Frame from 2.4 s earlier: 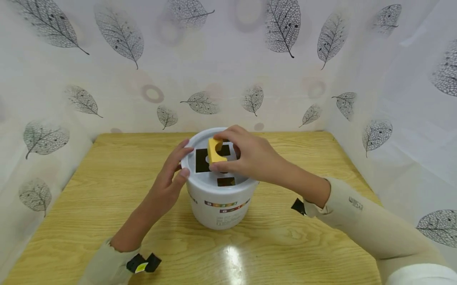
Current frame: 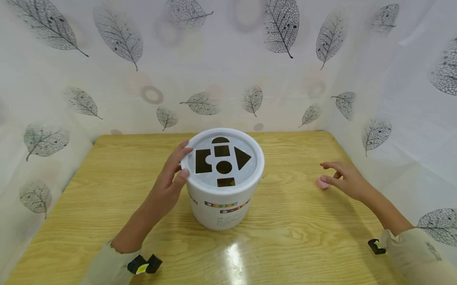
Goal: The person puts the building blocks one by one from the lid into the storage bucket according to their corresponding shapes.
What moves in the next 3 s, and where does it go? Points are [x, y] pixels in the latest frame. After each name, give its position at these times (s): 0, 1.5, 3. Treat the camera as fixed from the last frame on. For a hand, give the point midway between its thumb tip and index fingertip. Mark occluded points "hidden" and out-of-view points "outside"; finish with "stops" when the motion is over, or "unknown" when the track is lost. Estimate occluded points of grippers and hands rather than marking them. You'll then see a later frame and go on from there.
small pink block: [322, 183] [317, 179] [272, 141]
right hand: [321, 171] [316, 176] [269, 143]

